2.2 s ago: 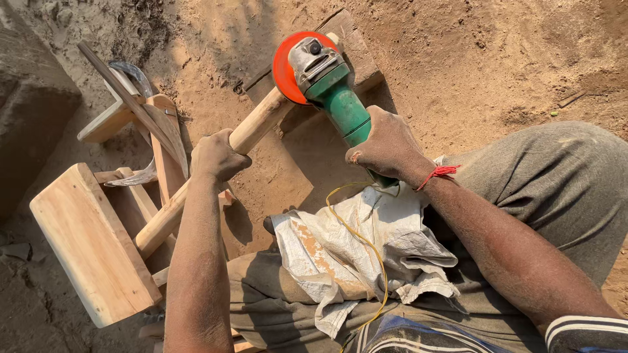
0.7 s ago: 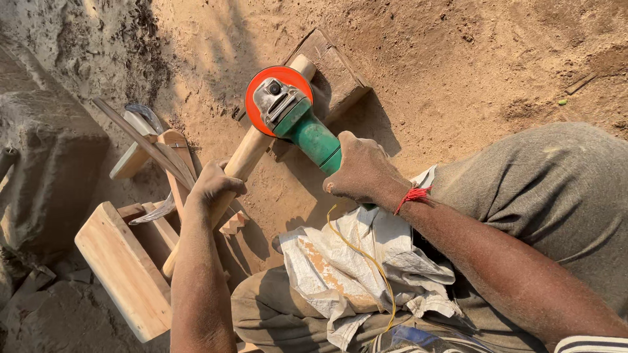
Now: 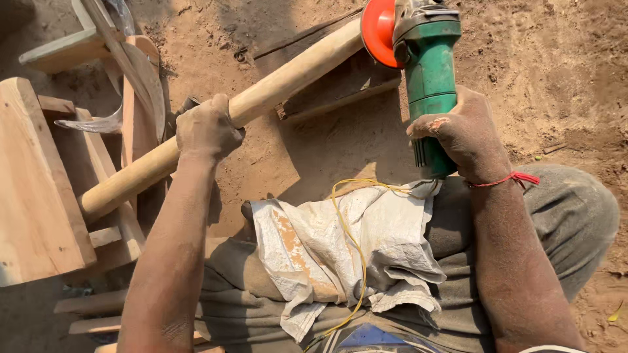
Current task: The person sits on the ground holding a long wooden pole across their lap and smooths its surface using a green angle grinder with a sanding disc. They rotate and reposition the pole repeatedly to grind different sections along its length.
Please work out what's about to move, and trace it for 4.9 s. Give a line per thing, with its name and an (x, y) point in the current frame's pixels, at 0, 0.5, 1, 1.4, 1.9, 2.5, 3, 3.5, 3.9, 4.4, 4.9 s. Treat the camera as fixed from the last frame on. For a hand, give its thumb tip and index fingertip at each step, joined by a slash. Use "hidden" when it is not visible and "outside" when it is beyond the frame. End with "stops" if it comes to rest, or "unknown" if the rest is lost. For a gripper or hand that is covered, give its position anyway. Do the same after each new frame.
long wooden pole: (235, 113) (207, 134) (197, 139) (185, 141) (191, 135) (195, 138) (189, 145) (200, 134) (209, 127) (215, 125) (220, 128)
green angle grinder with orange disc: (428, 74) (435, 61) (425, 60) (392, 75) (394, 76) (325, 107) (387, 82) (396, 80) (336, 104) (413, 84) (304, 127)
left hand: (234, 122)/(226, 112) (239, 128)/(237, 111) (244, 135)/(241, 110) (242, 133)/(241, 116) (225, 123)/(217, 111) (228, 138)/(223, 114) (225, 136)/(220, 116) (227, 140)/(222, 117) (223, 146)/(218, 120) (218, 149)/(218, 128) (212, 134)/(205, 123)
right hand: (416, 127)/(423, 111) (434, 113)/(442, 89) (419, 117)/(427, 94) (386, 133)/(397, 108) (391, 134)/(401, 113) (346, 167)/(357, 139) (389, 141)/(399, 115) (398, 137)/(406, 113) (350, 163)/(363, 136) (400, 142)/(420, 122) (327, 183)/(346, 153)

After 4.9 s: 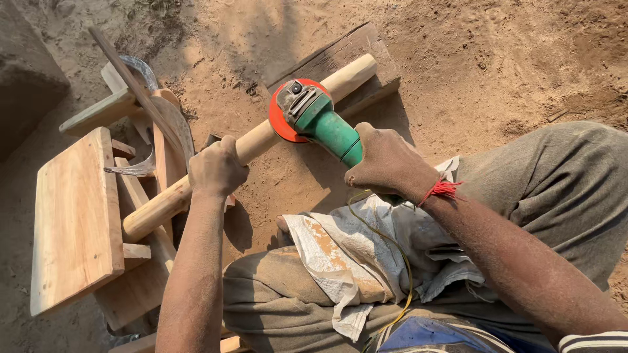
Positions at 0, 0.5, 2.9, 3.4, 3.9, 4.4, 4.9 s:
long wooden pole: (249, 146) (251, 142) (254, 113) (254, 113) (233, 109) (247, 134) (223, 166)
green angle grinder with orange disc: (329, 127) (416, 82) hidden hidden hidden (474, 95) (452, 47)
low wooden stool: (77, 218) (77, 218) (101, 179) (78, 140) (53, 150) stops
left hand: (240, 156)/(233, 147) (241, 167)/(230, 150) (95, 206)/(77, 252) (23, 171)/outside (250, 119)/(235, 95) (250, 141)/(243, 131) (245, 157)/(233, 150)
right hand: (360, 174)/(371, 145) (413, 136)/(425, 113) unknown

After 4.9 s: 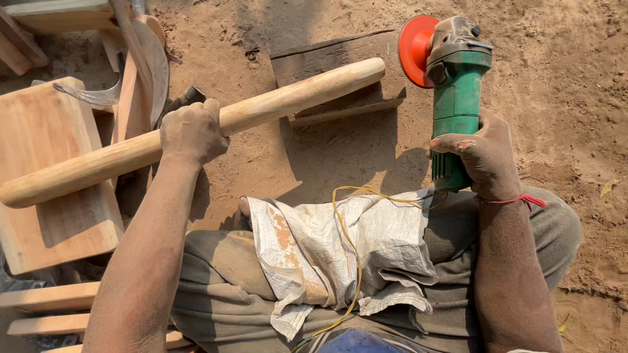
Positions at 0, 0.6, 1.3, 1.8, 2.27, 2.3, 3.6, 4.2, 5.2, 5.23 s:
long wooden pole: (194, 131) (183, 144) (200, 138) (202, 140) (205, 136) (205, 136) (197, 134) (204, 139) (214, 124) (213, 126)
green angle grinder with orange disc: (456, 93) (373, 118) (412, 111) (414, 107) (326, 129) (326, 126) (420, 95) (405, 101) (417, 96) (408, 101)
left hand: (222, 129)/(211, 118) (227, 123)/(220, 116) (228, 130)/(220, 124) (229, 137)/(223, 128) (227, 140)/(225, 124) (228, 141)/(225, 124) (236, 124)/(226, 110) (227, 134)/(226, 121) (226, 141)/(228, 117) (226, 143)/(229, 118)
right hand: (439, 142)/(446, 122) (377, 177)/(386, 143) (402, 159)/(411, 131) (402, 156)/(414, 134) (346, 186)/(356, 153) (349, 184)/(359, 151) (403, 143)/(414, 128) (394, 150)/(412, 132) (398, 148)/(414, 128) (392, 154)/(409, 131)

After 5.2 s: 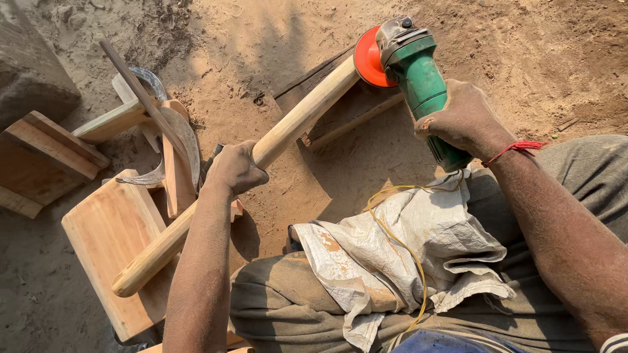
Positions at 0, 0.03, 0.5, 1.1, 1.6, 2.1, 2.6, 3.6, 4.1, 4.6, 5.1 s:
long wooden pole: (245, 167) (245, 168) (243, 171) (248, 169) (249, 171) (247, 176) (249, 170) (237, 183) (238, 191) (245, 182) (238, 182)
green angle grinder with orange disc: (420, 78) (413, 87) (385, 113) (346, 143) (343, 135) (348, 140) (341, 143) (360, 119) (381, 112) (443, 77) (353, 139)
left hand: (259, 178)/(255, 157) (260, 180)/(256, 157) (243, 172)/(238, 165) (250, 185)/(243, 169) (251, 180)/(243, 170) (254, 192)/(245, 176) (256, 182)/(231, 172) (250, 169)/(244, 168) (266, 182)/(259, 169) (274, 187)/(263, 169) (255, 174)/(247, 168)
right hand: (418, 134)/(428, 109) (414, 142)/(425, 114) (399, 160)/(409, 132) (373, 189)/(377, 158) (370, 186)/(375, 154) (373, 189)/(374, 144) (363, 192)/(362, 146) (386, 165)/(381, 121) (405, 160)/(399, 120) (443, 128)/(446, 101) (385, 184)/(378, 143)

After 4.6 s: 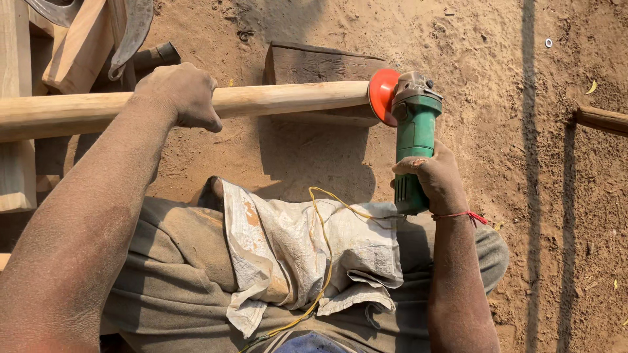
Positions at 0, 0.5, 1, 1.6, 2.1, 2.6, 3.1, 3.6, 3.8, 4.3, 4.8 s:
long wooden pole: (177, 106) (166, 101) (161, 101) (175, 99) (164, 103) (161, 97) (174, 94) (164, 83) (171, 78) (175, 95) (180, 91)
green angle grinder with orange disc: (415, 130) (325, 133) (391, 130) (401, 133) (324, 130) (367, 132) (396, 135) (298, 120) (346, 124) (343, 127) (405, 124)
left hand: (210, 131)/(205, 106) (193, 105)/(186, 93) (190, 111)/(185, 93) (183, 115)/(183, 90) (188, 108)/(186, 94) (184, 114)/(187, 93) (189, 121)/(188, 94) (176, 81)/(172, 74) (173, 87)/(170, 72) (184, 110)/(183, 89) (186, 114)/(187, 85)
right hand: (396, 167)/(403, 149) (332, 187)/(340, 150) (375, 171)/(387, 146) (379, 171)/(393, 146) (327, 184)/(340, 145) (353, 176)/(367, 146) (375, 174)/(388, 147) (309, 178)/(321, 138) (340, 172)/(354, 139) (339, 179)/(350, 139) (382, 162)/(393, 141)

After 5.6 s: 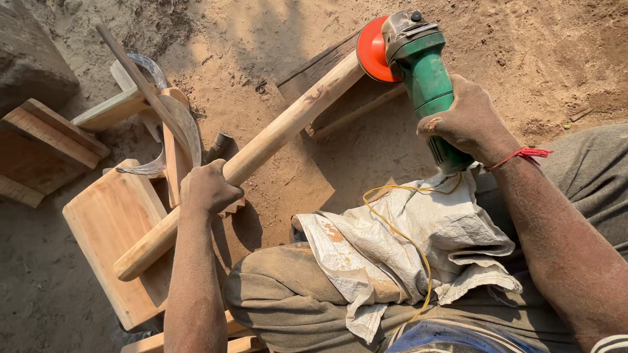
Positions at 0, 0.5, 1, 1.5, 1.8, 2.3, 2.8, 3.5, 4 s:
green angle grinder with orange disc: (425, 78) (360, 120) (338, 143) (344, 130) (380, 107) (375, 106) (348, 113) (357, 107) (358, 109)
left hand: (236, 192)/(225, 174) (240, 185)/(217, 174) (232, 183)/(218, 172) (242, 168)/(234, 155) (243, 189)/(236, 169) (244, 177)/(225, 162) (245, 171)/(228, 153) (243, 175)/(225, 155) (239, 184)/(230, 169)
right hand: (419, 134)/(428, 98) (373, 170)/(380, 129) (363, 194)/(360, 149) (362, 182)/(371, 133) (386, 169)/(397, 132) (382, 168)/(390, 132) (362, 171)/(372, 129) stops

